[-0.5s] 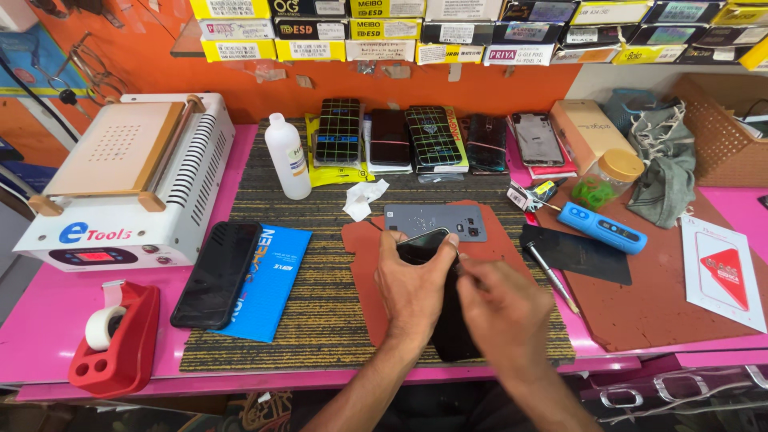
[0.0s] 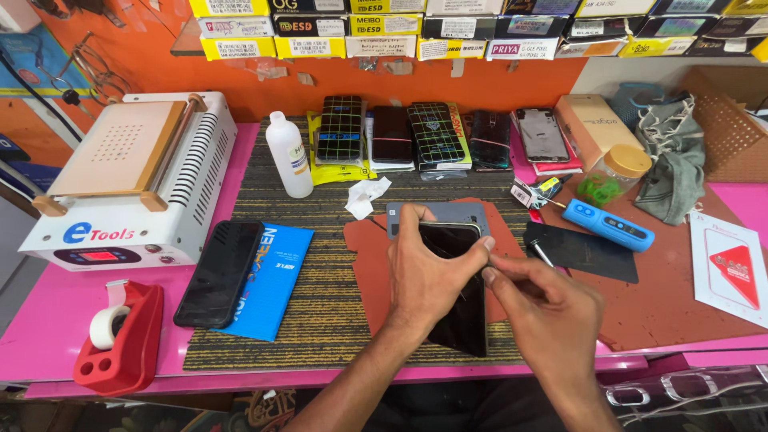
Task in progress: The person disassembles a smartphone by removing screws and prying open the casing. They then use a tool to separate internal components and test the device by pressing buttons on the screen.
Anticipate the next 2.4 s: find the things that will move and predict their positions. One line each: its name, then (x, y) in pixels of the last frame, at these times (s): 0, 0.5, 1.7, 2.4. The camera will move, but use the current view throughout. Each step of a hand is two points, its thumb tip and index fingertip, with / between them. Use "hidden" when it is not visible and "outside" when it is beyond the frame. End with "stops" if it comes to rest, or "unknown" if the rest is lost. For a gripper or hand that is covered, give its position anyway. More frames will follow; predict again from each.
black smartphone: (458, 289) (461, 275) (444, 282) (432, 278)
small thin metal pry blade: (488, 265) (516, 286) hidden (496, 286)
left hand: (489, 241)/(433, 222) (503, 251)/(445, 206) (511, 311)/(494, 250) (459, 293)/(437, 255)
right hand: (494, 274)/(498, 258) (527, 297)/(533, 282) (508, 269)/(514, 257) (503, 292)/(501, 276)

